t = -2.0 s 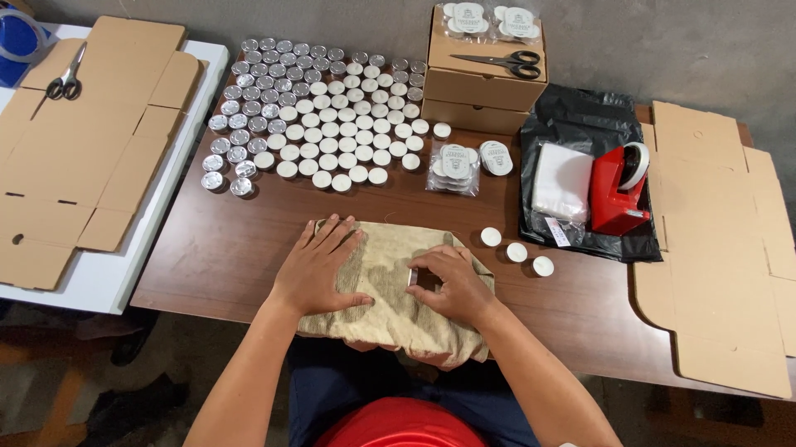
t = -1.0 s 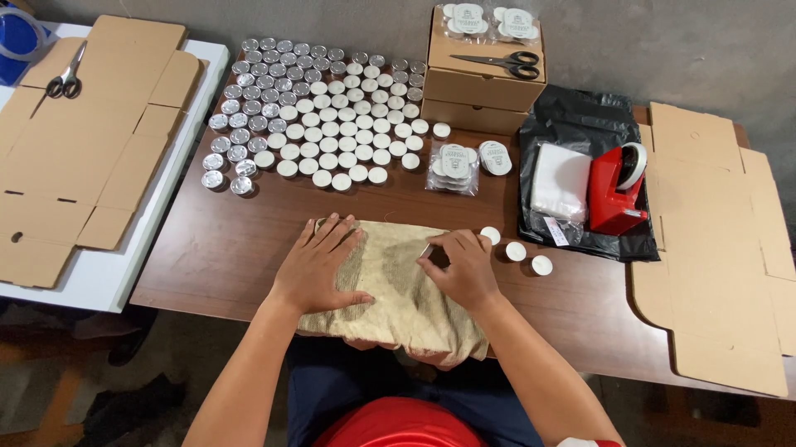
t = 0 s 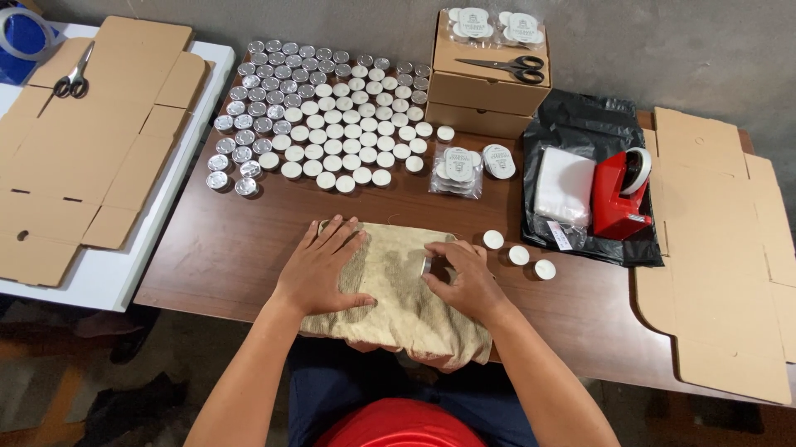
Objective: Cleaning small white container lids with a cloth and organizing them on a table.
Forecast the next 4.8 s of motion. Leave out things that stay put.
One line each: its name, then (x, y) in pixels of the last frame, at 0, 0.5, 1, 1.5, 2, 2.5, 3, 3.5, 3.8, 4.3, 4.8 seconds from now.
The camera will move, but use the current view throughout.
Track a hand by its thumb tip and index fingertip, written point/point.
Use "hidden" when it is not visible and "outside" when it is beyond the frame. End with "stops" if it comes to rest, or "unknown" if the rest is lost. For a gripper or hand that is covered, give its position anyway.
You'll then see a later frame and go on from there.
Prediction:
white tealight candle: (427, 264) (416, 279) (425, 268) (430, 261) (428, 264) (426, 264) (428, 262) (429, 268) (433, 275) (417, 282) (417, 276)
right hand: (426, 278)/(425, 250) (417, 291)/(415, 272) (420, 279)/(425, 260) (431, 271)/(431, 258) (428, 277)/(424, 257) (426, 275)/(425, 257) (423, 275)/(423, 256) (423, 279)/(424, 265) (417, 291)/(424, 260) (411, 300)/(412, 272) (413, 291)/(413, 268)

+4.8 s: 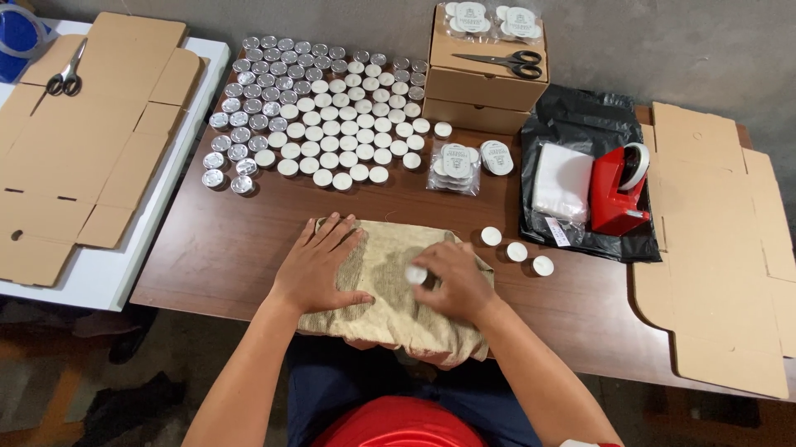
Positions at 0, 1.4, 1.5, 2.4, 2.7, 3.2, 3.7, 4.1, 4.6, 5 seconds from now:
white tealight candle: (415, 274) (420, 276) (420, 272) (575, 280) stops
white tealight candle: (378, 174) (378, 174) (378, 174) (378, 174) (378, 174) (377, 175) (390, 202) (399, 263) (399, 263) (395, 273)
left hand: (376, 303)/(362, 233) (376, 301)/(363, 233) (375, 302)/(362, 234) (375, 304)/(361, 236) (374, 302)/(363, 235) (374, 302)/(361, 234) (374, 302)/(361, 234) (376, 299)/(362, 233) (375, 279)/(376, 242) (383, 298)/(375, 241)
right hand: (411, 289)/(411, 267) (417, 288)/(407, 266) (416, 287)/(410, 262) (565, 289)/(577, 267) (503, 260)/(512, 245) (383, 200)/(378, 175) (386, 211)/(387, 188) (396, 278)/(392, 247) (398, 275)/(393, 252) (395, 286)/(394, 266)

